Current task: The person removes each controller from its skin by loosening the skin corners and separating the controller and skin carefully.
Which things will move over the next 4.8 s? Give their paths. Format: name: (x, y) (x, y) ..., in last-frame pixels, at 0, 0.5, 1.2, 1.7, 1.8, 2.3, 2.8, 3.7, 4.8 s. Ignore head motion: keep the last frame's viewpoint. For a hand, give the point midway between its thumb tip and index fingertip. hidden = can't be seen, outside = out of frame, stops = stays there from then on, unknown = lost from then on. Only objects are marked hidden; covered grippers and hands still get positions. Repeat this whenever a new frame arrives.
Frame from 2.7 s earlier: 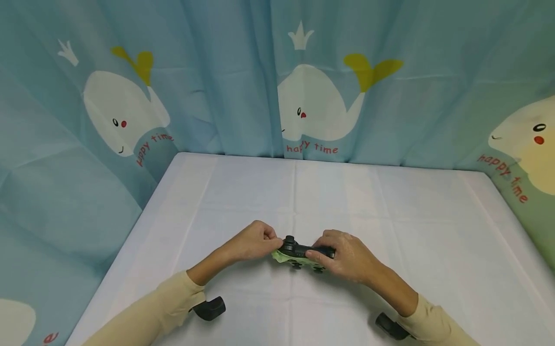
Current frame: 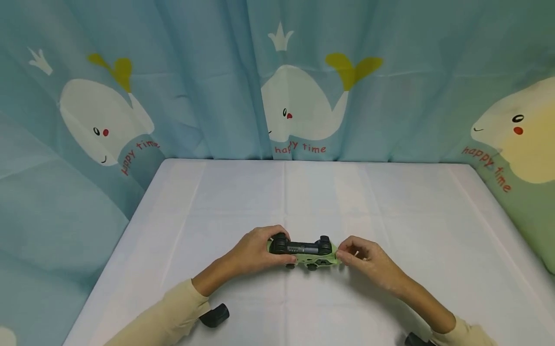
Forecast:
black game controller: (302, 248) (301, 251) (302, 248) (302, 250) (302, 251) (302, 259) (303, 260) (303, 252) (303, 253)
left hand: (294, 254) (297, 257) (292, 254) (291, 257) (291, 257) (292, 265) (290, 266) (290, 257) (291, 257)
right hand: (339, 253) (333, 254) (334, 251) (333, 249) (333, 250) (336, 262) (340, 265) (338, 253) (337, 250)

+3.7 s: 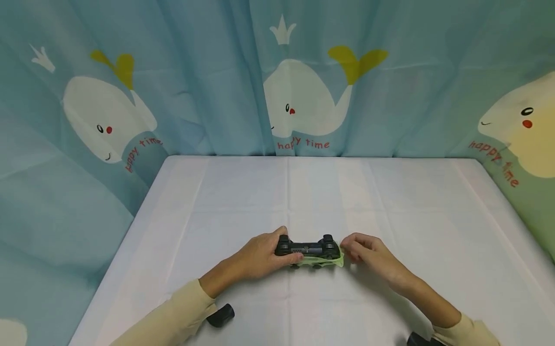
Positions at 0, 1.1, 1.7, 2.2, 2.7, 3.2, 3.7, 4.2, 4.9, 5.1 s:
black game controller: (306, 249) (306, 249) (306, 241) (306, 244) (305, 239) (305, 240) (304, 245) (302, 242) stops
light green controller skin: (310, 261) (310, 261) (309, 253) (308, 257) (308, 252) (305, 257) (306, 260) (299, 256) stops
left hand: (294, 254) (294, 254) (294, 246) (294, 247) (293, 243) (296, 241) (296, 247) (283, 249) (266, 249) (269, 256)
right hand: (342, 249) (340, 247) (341, 242) (341, 258) (336, 255) (320, 263) (308, 246) stops

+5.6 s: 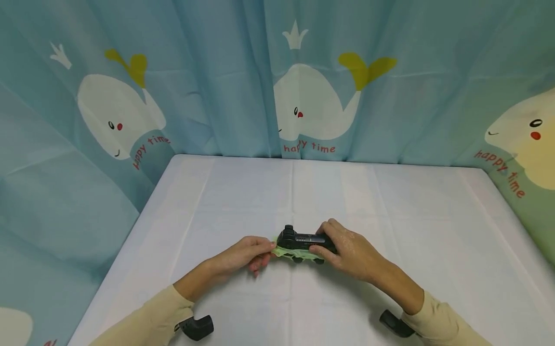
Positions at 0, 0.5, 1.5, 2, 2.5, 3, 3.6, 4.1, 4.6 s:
left hand: (275, 254) (273, 255) (271, 241) (274, 241) (270, 244) (270, 251) (265, 248) (272, 246) (311, 248)

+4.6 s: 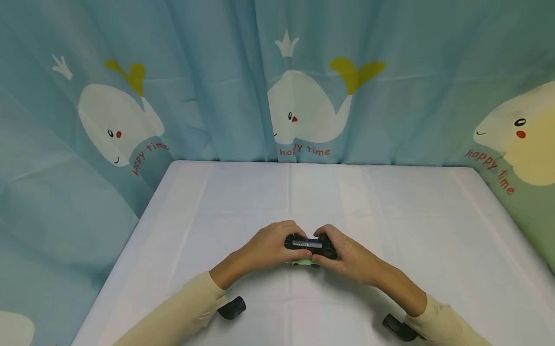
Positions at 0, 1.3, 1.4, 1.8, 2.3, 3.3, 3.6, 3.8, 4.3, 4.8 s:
black game controller: (307, 244) (307, 246) (307, 246) (307, 244) (307, 245) (305, 231) (301, 227) (303, 227) (303, 230) (304, 239)
light green controller skin: (304, 262) (309, 262) (310, 263) (311, 261) (311, 261) (304, 246) (299, 242) (299, 245) (296, 250) (304, 250)
left hand: (307, 248) (306, 253) (306, 253) (307, 251) (308, 251) (308, 231) (306, 229) (307, 230) (306, 236) (297, 234)
right hand: (313, 248) (340, 257) (342, 259) (345, 262) (348, 264) (327, 252) (311, 246) (311, 247) (310, 245) (313, 241)

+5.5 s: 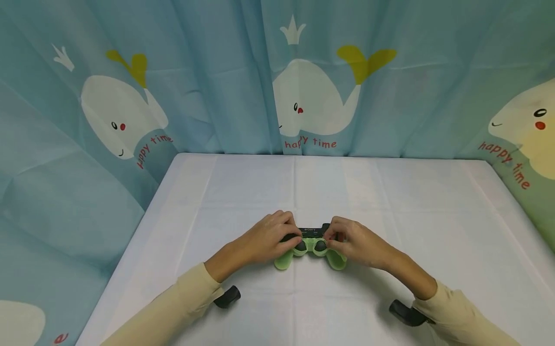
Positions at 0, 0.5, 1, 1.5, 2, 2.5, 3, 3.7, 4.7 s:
right hand: (325, 246) (326, 243) (320, 239) (318, 239) (319, 235) (319, 236) (318, 233) (315, 245) (305, 238)

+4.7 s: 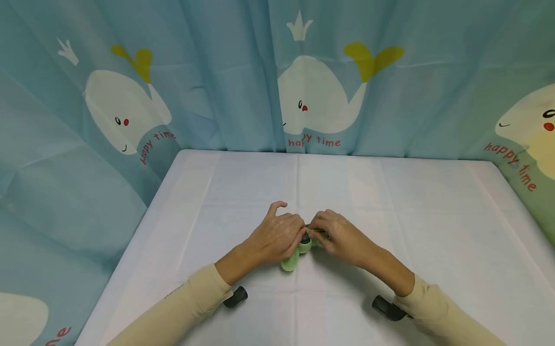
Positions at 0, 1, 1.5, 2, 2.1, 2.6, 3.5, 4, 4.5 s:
black game controller: (309, 232) (309, 229) (313, 226) (315, 225) (315, 226) (315, 225) (322, 225) stops
light green controller skin: (308, 245) (313, 241) (315, 239) (316, 238) (316, 239) (316, 240) (324, 241) stops
left hand: (302, 231) (300, 242) (304, 240) (302, 238) (302, 238) (302, 244) (317, 228) (317, 231) (314, 233)
right hand: (308, 237) (319, 242) (323, 242) (328, 241) (328, 242) (332, 245) (343, 252) (339, 240) (340, 248)

